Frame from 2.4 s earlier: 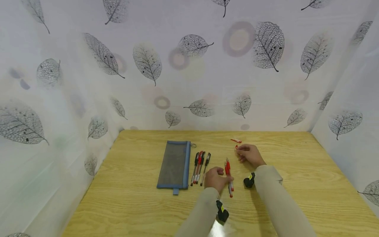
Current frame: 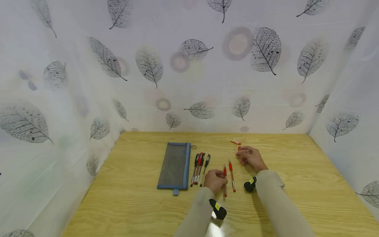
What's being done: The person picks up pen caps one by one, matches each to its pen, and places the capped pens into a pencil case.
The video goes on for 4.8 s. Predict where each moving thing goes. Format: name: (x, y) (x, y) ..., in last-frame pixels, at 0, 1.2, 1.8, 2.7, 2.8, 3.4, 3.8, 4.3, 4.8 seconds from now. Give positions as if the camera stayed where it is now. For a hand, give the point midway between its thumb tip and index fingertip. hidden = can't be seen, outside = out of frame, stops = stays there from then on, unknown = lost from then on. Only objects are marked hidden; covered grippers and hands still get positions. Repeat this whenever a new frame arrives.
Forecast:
red gel pen: (225, 180) (221, 181) (220, 183) (219, 184) (219, 184) (218, 182) (217, 182) (217, 183) (218, 186)
clear pen cap with red clip: (239, 150) (238, 154) (233, 156) (224, 160) (224, 160) (222, 162) (221, 163) (220, 164) (222, 166)
right hand: (239, 150) (238, 151) (234, 154) (226, 157) (225, 157) (222, 159) (220, 159) (220, 161) (221, 164)

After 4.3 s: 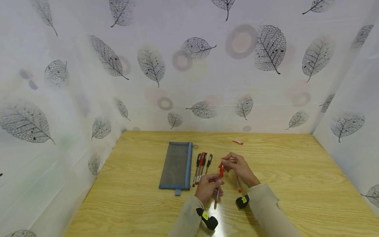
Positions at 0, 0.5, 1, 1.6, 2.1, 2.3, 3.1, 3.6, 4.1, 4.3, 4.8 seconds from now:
red gel pen: (220, 184) (221, 186) (224, 190) (224, 188) (222, 184) (222, 184) (216, 174) (212, 171) stops
clear pen cap with red clip: (223, 164) (224, 166) (228, 168) (227, 167) (224, 165) (224, 164) (218, 157) (214, 159) stops
left hand: (222, 178) (224, 181) (228, 185) (227, 183) (225, 179) (224, 177) (217, 174) (214, 172) (213, 170) (214, 169) (218, 170)
right hand: (223, 161) (224, 164) (226, 168) (226, 166) (224, 165) (223, 164) (218, 158) (214, 157) (213, 159) (213, 159) (217, 156)

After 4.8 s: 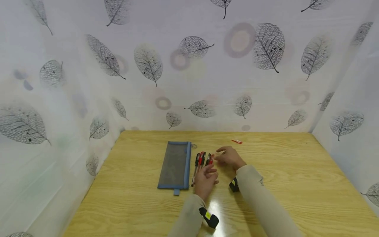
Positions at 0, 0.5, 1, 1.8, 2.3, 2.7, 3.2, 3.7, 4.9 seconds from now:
left hand: (216, 169) (224, 172) (230, 172) (234, 170) stops
right hand: (216, 155) (228, 147) (239, 145) (241, 144) (240, 143) (240, 143) (239, 143) (239, 144) (241, 146)

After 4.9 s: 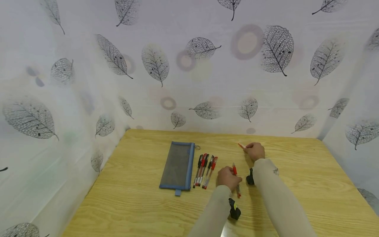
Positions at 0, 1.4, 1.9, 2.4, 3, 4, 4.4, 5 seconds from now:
red gel pen: (236, 180) (234, 179) (232, 182) (231, 185) (228, 186) (224, 189) (225, 191) (226, 193)
clear pen cap with red clip: (242, 146) (247, 148) (247, 154) (243, 162) (236, 167) (231, 171) stops
left hand: (238, 176) (235, 174) (235, 178) (234, 182) (231, 183) (229, 184) (229, 185) (230, 188)
right hand: (245, 149) (251, 148) (251, 150) (246, 156) (239, 161) (232, 166) (229, 168) (228, 169)

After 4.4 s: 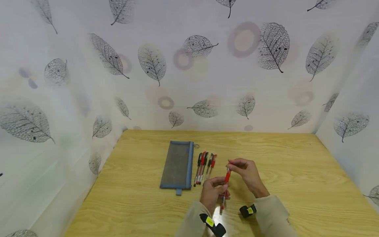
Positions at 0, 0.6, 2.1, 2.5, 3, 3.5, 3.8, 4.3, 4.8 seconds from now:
red gel pen: (226, 188) (227, 191) (223, 174) (223, 171) (219, 170) (215, 170) stops
clear pen cap with red clip: (229, 169) (228, 169) (225, 157) (224, 156) (222, 156) (218, 158) stops
left hand: (229, 183) (231, 185) (223, 175) (222, 175) (220, 175) (221, 175) (219, 173) (201, 162) (189, 157)
right hand: (228, 165) (228, 167) (224, 158) (222, 157) (220, 157) (218, 157) (219, 157) (222, 157) (223, 161)

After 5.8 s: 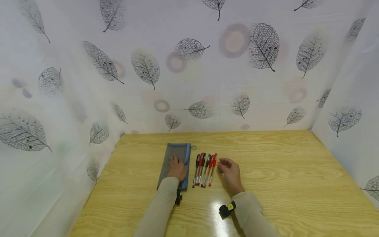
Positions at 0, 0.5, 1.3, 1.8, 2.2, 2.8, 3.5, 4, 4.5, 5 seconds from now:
red gel pen: (213, 171) (213, 171) (213, 171) (213, 171) (213, 172) (214, 170) (215, 168) (215, 168) (209, 167) (198, 165)
clear pen cap with red clip: (215, 158) (215, 158) (215, 158) (215, 157) (215, 158) (217, 156) (219, 154) (219, 153) (212, 152) (201, 150)
right hand: (218, 162) (218, 163) (215, 164) (214, 164) (213, 165) (215, 163) (216, 161) (216, 160) (209, 159) (198, 157)

